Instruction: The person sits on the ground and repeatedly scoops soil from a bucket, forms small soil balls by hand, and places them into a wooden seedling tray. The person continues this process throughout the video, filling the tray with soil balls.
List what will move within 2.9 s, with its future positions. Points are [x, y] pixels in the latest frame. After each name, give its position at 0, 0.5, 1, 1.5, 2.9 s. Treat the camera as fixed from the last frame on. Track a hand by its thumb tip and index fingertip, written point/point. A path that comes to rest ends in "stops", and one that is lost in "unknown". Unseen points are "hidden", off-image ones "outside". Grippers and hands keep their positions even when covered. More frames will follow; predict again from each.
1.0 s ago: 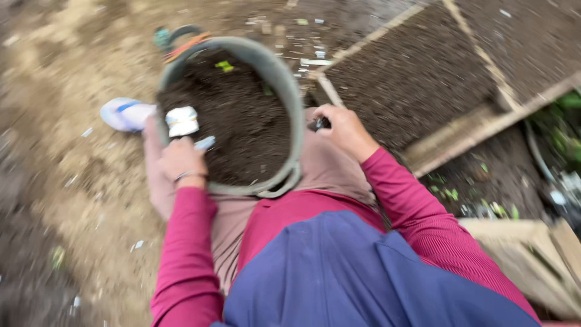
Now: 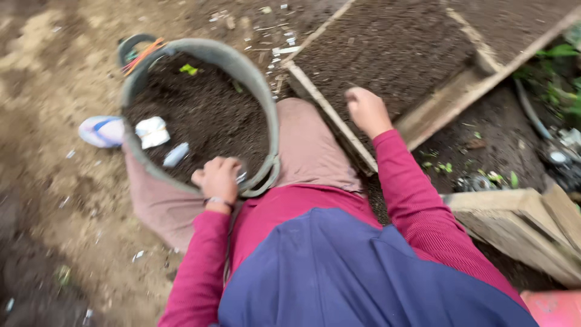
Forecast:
small dark soil ball: hidden hidden hidden [229, 160] [241, 135]
small shiny cylindrical mold: [240, 175] [219, 170] [197, 165] hidden [206, 179]
left hand: [238, 166]/[235, 165] [224, 177]/[220, 178] [193, 166]/[196, 161] [219, 169]/[220, 161] [189, 177]/[190, 169]
right hand: [353, 101]/[346, 95] [231, 176]/[231, 170] [225, 142]/[217, 133] [211, 151]/[214, 153] [243, 143]/[232, 134]

